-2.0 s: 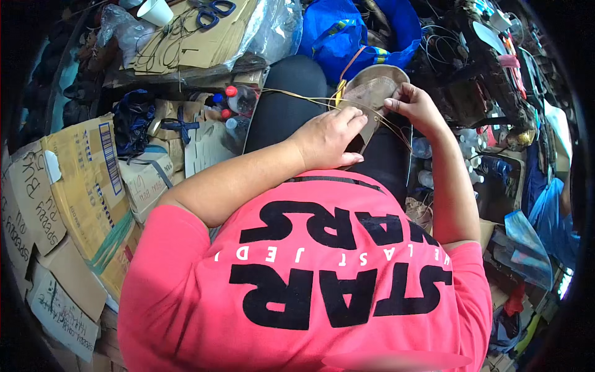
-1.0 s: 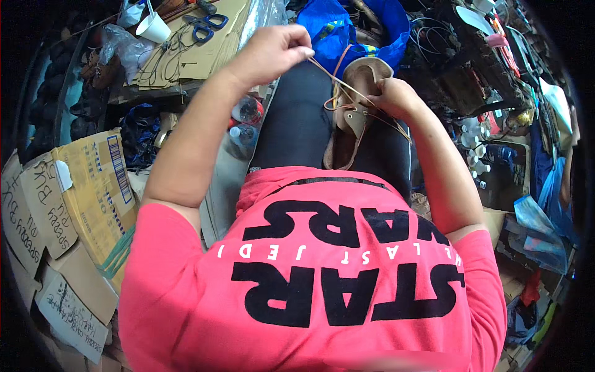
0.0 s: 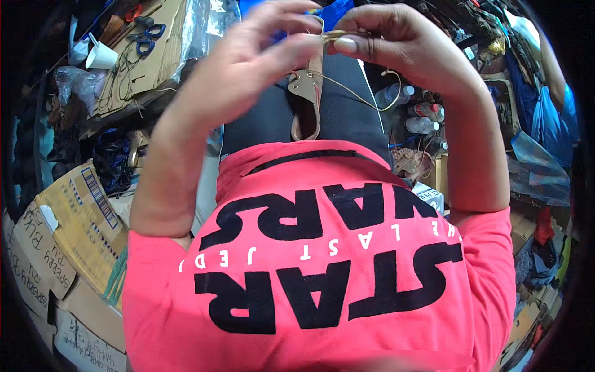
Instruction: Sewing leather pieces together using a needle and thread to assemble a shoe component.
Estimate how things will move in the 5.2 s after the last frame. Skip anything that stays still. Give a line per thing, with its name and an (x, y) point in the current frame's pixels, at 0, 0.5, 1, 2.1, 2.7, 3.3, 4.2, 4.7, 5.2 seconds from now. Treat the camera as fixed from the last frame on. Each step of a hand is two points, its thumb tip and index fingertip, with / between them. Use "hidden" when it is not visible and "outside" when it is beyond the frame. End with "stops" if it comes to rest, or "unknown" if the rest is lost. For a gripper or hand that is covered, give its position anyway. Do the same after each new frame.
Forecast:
brown leather shoe upper: (306, 86) (306, 86) (306, 86) (305, 81) (306, 80) (318, 81) (320, 84) stops
long tan thread: (333, 37) (347, 78) (328, 109) (328, 81) (341, 84) (352, 91) (354, 94) (347, 91) (333, 88)
metal sewing needle: hidden (305, 110) hidden (317, 126) (315, 35) (343, 61) (332, 61) (340, 69) (332, 83)
left hand: (310, 37)/(318, 14) (260, 109)/(259, 112) (227, 111)/(228, 120) (282, 104)/(285, 96) (278, 111)/(285, 108) (299, 69)/(306, 56) (291, 83)/(290, 83) (321, 72)/(327, 50) (317, 73)/(328, 67)
right hand: (341, 45)/(339, 52) (432, 67)/(437, 79) (494, 119)/(492, 123) (334, 124)/(333, 110) (324, 50)/(329, 36) (335, 75)/(341, 73) (329, 77)/(340, 76) (359, 74)/(349, 68) (344, 84)/(341, 78)

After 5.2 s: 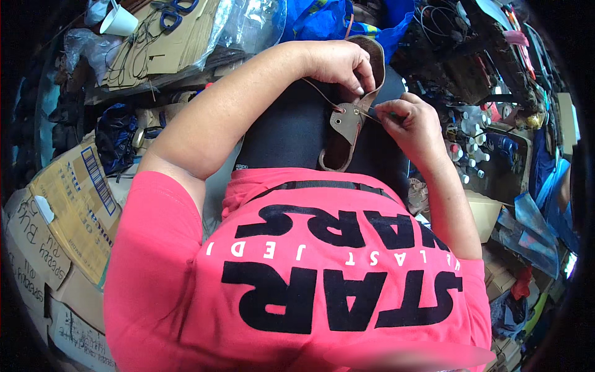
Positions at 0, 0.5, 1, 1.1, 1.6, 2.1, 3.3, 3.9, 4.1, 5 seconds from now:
brown leather shoe upper: (352, 109) (352, 108) (353, 108) (352, 108) (353, 100) (352, 96) (352, 102) stops
long tan thread: (370, 118) (379, 121) (382, 121) (382, 121) (381, 121) (380, 122) (304, 92) (315, 93) (318, 94) (370, 123)
metal sewing needle: (370, 112) (367, 104) (365, 104) (364, 105) (363, 106) (360, 107) (269, 66) (304, 87) (313, 98) (346, 101)
left hand: (357, 97)/(369, 92) (350, 92)/(371, 96) (361, 94)/(371, 90) (357, 95)/(371, 88) (350, 119)/(343, 103) (344, 117)/(338, 113) (279, 71)/(285, 64) (284, 91)/(298, 81) (291, 97)/(303, 93) (331, 100)/(338, 97)
right hand: (382, 117)/(381, 109) (382, 108)/(378, 101) (376, 109)/(371, 102) (381, 111)/(373, 101) (382, 112)/(370, 103) (385, 116)/(368, 106) (380, 122)/(368, 109) (374, 126)/(362, 109) (374, 127)/(362, 109) (379, 114)/(368, 107)

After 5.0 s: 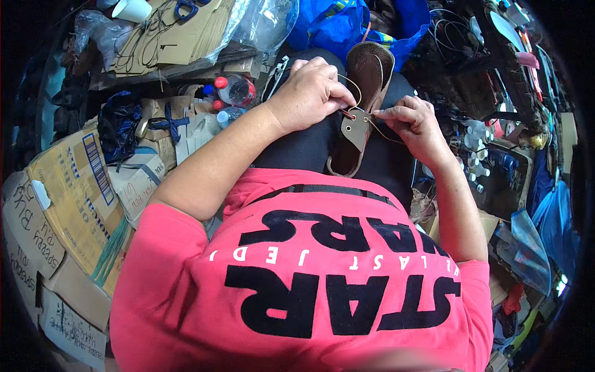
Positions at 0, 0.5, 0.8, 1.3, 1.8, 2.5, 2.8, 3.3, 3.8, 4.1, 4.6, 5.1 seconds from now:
brown leather shoe upper: (361, 110) (361, 111) (361, 112) (361, 111) (361, 110) (361, 109) (362, 110) (362, 109) (359, 129) (360, 111) stops
long tan thread: (379, 132) (382, 131) (382, 131) (357, 87) (355, 91) (352, 88) (382, 134) (382, 134) (383, 133) (382, 131) (352, 87) (376, 126)
left hand: (343, 105)/(350, 103) (347, 104)/(353, 104) (345, 106)/(353, 107) (340, 109)/(351, 108) (345, 113)/(354, 111) (344, 105)/(351, 102) (343, 103)/(351, 102) (343, 105)/(352, 104) (359, 107)/(356, 110) (344, 107)/(350, 107) stops
right hand: (388, 123)/(378, 116) (387, 119)/(377, 111) (388, 121)/(378, 113) (386, 127)/(380, 115) (385, 127)/(378, 116) (388, 136)/(378, 118) (396, 127)/(382, 117) (394, 125)/(381, 115) (388, 124)/(377, 116) (385, 124)/(375, 116) stops

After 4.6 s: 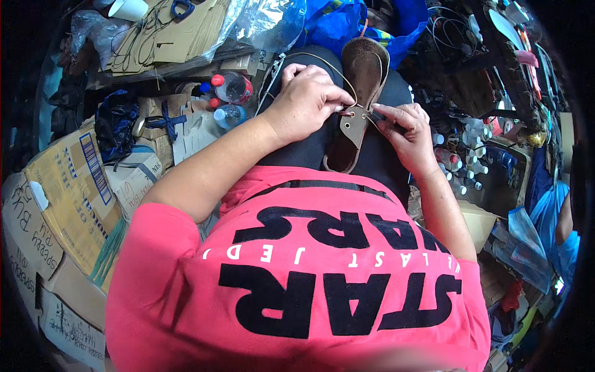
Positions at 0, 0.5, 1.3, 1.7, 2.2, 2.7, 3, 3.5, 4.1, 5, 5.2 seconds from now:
brown leather shoe upper: (357, 106) (358, 108) (357, 107) (358, 108) (359, 106) (357, 105) (363, 108) (354, 106) (363, 117) stops
long tan thread: (349, 84) (374, 123) (354, 80) (375, 130) (381, 113) (384, 121) (391, 101) (308, 49) (375, 110) (383, 111) (382, 112)
left hand: (337, 107)/(346, 103) (341, 107)/(349, 99) (347, 105)/(352, 101) (353, 105)/(356, 99) (344, 103)/(345, 100) (341, 101)/(344, 101) (346, 101)/(348, 102) (346, 100)/(345, 99) (248, 10)/(267, 19) (216, 38)/(226, 10) (323, 101)/(332, 83)
right hand: (381, 127)/(375, 110) (380, 124)/(374, 108) (375, 123)/(372, 107) (370, 115)/(374, 110) (391, 119)/(396, 115) (403, 132)/(407, 126) (416, 92)/(415, 86) (379, 113)/(374, 107) (491, 92)/(483, 91) (453, 167)/(459, 152) (400, 129)/(406, 114)

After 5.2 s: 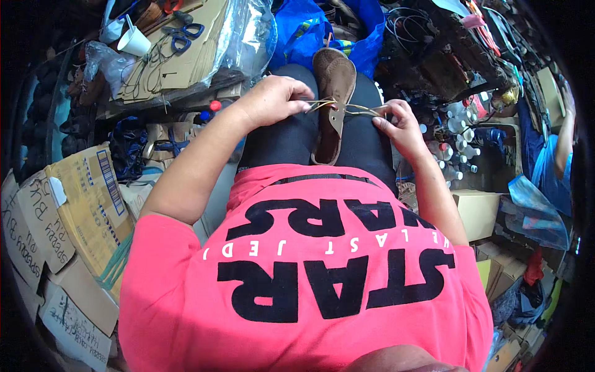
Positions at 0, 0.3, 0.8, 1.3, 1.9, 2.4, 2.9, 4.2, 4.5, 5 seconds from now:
long tan thread: (357, 109) (344, 110) (352, 109) (365, 111) (349, 107) (344, 107) hidden (285, 56) (343, 110) (354, 105)
metal sewing needle: hidden hidden hidden (379, 101) (351, 104) (344, 105) hidden hidden (309, 102) hidden
left hand: (303, 107)/(309, 92) (271, 84)/(259, 91) (217, 55)/(219, 43) (340, 105)/(342, 87) (339, 103)/(335, 98) (337, 102)/(336, 101) (333, 104)/(344, 105) (331, 96)/(342, 81) (300, 110)/(305, 97) (249, 54)/(248, 77)
right hand: (377, 122)/(381, 108) (381, 119)/(388, 126) (450, 142)/(445, 139) (386, 106)/(385, 101) (363, 106)/(359, 101) (353, 111)/(352, 107) (355, 113)/(350, 109) (347, 104)/(348, 103) (357, 121)/(362, 113) (410, 79)/(409, 98)

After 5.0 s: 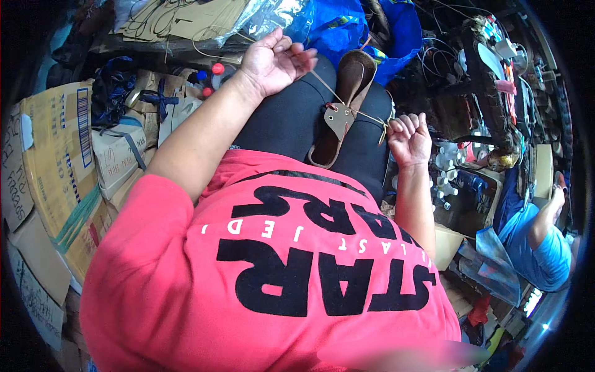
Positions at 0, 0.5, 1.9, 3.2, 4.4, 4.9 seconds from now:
brown leather shoe upper: (343, 110) (343, 110) (345, 126) (348, 121) (351, 118) (348, 115)
long tan thread: (366, 116) (365, 119) hidden (364, 129) hidden (342, 92)
metal sewing needle: hidden hidden (379, 100) (364, 121) (362, 120) (344, 108)
left hand: (279, 28)/(270, 50) (265, 32)/(260, 54) (362, 116)/(369, 97) (357, 107)/(365, 105) (357, 110)/(370, 101) (326, 101)/(337, 99)
right hand: (424, 110)/(418, 127) (430, 130)/(419, 140) (370, 108)/(383, 97) (377, 133)/(371, 123) (367, 128)/(367, 117) (366, 139)/(360, 123)

